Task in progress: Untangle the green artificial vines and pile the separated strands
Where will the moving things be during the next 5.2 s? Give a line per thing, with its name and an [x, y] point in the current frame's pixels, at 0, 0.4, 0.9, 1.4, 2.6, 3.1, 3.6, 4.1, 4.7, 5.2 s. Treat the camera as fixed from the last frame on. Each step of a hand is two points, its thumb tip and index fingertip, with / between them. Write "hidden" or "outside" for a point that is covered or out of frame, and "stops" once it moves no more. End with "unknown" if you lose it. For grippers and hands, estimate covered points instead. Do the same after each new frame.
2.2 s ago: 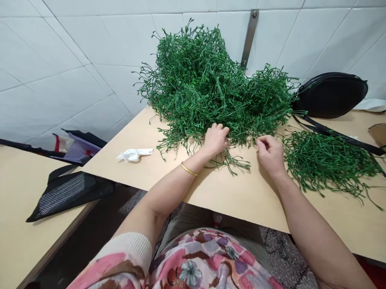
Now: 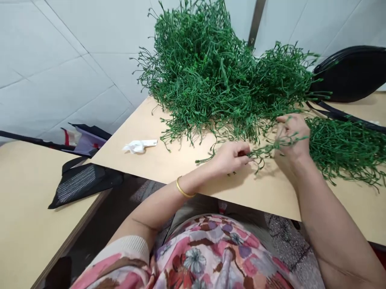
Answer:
small tangled bunch of green artificial vines: [265, 150] [247, 168] [257, 173] [258, 179] [249, 171] [248, 167] [249, 164] [253, 175] [253, 179] [258, 175]
left hand: [248, 156]/[242, 158] [234, 160]/[241, 158] [260, 183]/[253, 187] [264, 184]/[256, 193] [253, 174]/[245, 183] [251, 174]/[245, 182] [250, 168]/[245, 170] [248, 161]/[244, 164] [252, 172]/[248, 177] [252, 159]/[247, 155]
right hand: [279, 128]/[274, 121] [258, 180]/[255, 170] [268, 193]/[264, 185] [268, 194]/[266, 185] [252, 176]/[253, 176] [252, 167]/[251, 169] [256, 162]/[255, 169] [273, 168]/[266, 168] [259, 161]/[257, 156] [267, 158]/[264, 152]

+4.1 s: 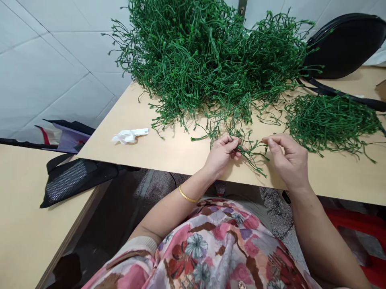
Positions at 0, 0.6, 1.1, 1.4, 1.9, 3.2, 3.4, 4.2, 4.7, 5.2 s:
small tangled bunch of green artificial vines: [249, 153] [249, 157] [254, 152] [249, 139] [248, 151] [239, 152] stops
left hand: [243, 140]/[239, 143] [248, 150]/[244, 155] [247, 138]/[242, 135] [240, 131]/[239, 124] [246, 138]/[241, 135] [247, 138]/[244, 137] [249, 138]/[244, 138] [246, 137]/[241, 138] stops
right hand: [268, 143]/[261, 144] [254, 138]/[252, 134] [261, 135]/[258, 129] [292, 117]/[286, 117] [246, 133]/[246, 134] [250, 136]/[248, 138] [251, 132]/[255, 142] [296, 115]/[298, 119] [267, 126]/[260, 127] [247, 135]/[243, 140]

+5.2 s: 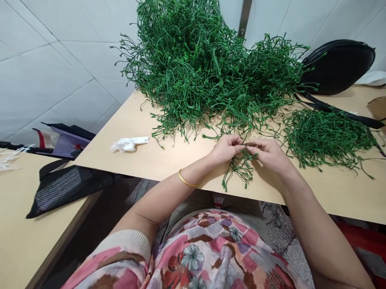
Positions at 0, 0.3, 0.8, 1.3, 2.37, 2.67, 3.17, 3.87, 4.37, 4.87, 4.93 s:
small tangled bunch of green artificial vines: [241, 163] [240, 166] [240, 164] [235, 165] [242, 165] [240, 166] [232, 161] [245, 164] [234, 164] stops

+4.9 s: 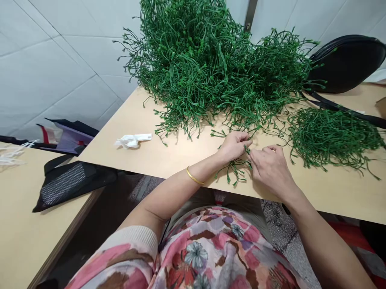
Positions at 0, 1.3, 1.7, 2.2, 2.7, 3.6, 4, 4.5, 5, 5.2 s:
small tangled bunch of green artificial vines: [237, 165] [239, 163] [239, 164] [240, 167] [237, 161] [252, 149] [245, 155] [249, 158] [251, 163] [245, 155]
left hand: [254, 142]/[243, 146] [252, 146]/[250, 149] [256, 141]/[248, 145] [256, 147]/[244, 151] [251, 130]/[251, 137] [257, 137]/[251, 141] [255, 148]/[249, 144] [254, 148]/[252, 141] [256, 154]/[255, 153] [249, 149]/[250, 146]
right hand: [250, 157]/[252, 163] [252, 143]/[255, 155] [250, 145]/[252, 152] [253, 162]/[255, 171] [322, 127]/[328, 123] [260, 146]/[255, 149] [259, 148]/[256, 145] [263, 144]/[263, 150] [257, 140]/[255, 146] [262, 143]/[258, 145]

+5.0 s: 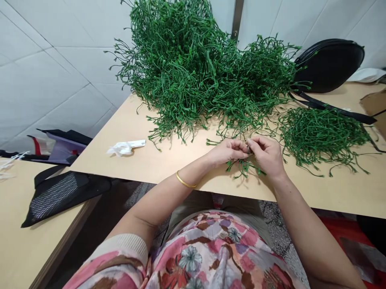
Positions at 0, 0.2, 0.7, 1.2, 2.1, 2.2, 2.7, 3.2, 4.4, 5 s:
small tangled bunch of green artificial vines: [244, 164] [239, 156] [240, 159] [247, 156] [240, 156] [241, 157] [241, 160] [245, 160] [239, 154] [242, 154]
left hand: [248, 156]/[247, 154] [242, 151]/[242, 147] [248, 149]/[243, 151] [247, 146]/[243, 146] [244, 145]/[242, 147] [246, 145]/[242, 149] [248, 150]/[248, 152] [245, 152]/[243, 152] [250, 142]/[244, 145] [250, 146]/[243, 148]
right hand: [248, 141]/[248, 147] [254, 144]/[250, 146] [249, 153]/[247, 152] [255, 147]/[253, 144] [265, 147]/[262, 148] [273, 145]/[269, 143] [247, 151]/[244, 149] [248, 146]/[247, 143] [271, 132]/[269, 144] [246, 147]/[247, 150]

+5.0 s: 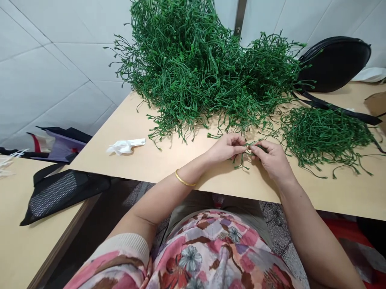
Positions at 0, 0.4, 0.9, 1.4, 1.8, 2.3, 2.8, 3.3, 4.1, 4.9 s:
left hand: [253, 146]/[245, 148] [246, 146]/[243, 144] [248, 142]/[243, 146] [246, 142]/[243, 144] [250, 149]/[246, 149] [248, 149]/[243, 148] [248, 152]/[245, 149] [247, 146]/[244, 147] [245, 146]/[242, 145] [254, 144]/[252, 141]
right hand: [249, 147]/[249, 150] [250, 150]/[245, 143] [248, 150]/[248, 149] [249, 147]/[250, 144] [251, 149]/[251, 146] [253, 143]/[253, 146] [250, 145]/[253, 146] [250, 147]/[251, 142] [247, 147]/[245, 144] [244, 148]/[241, 151]

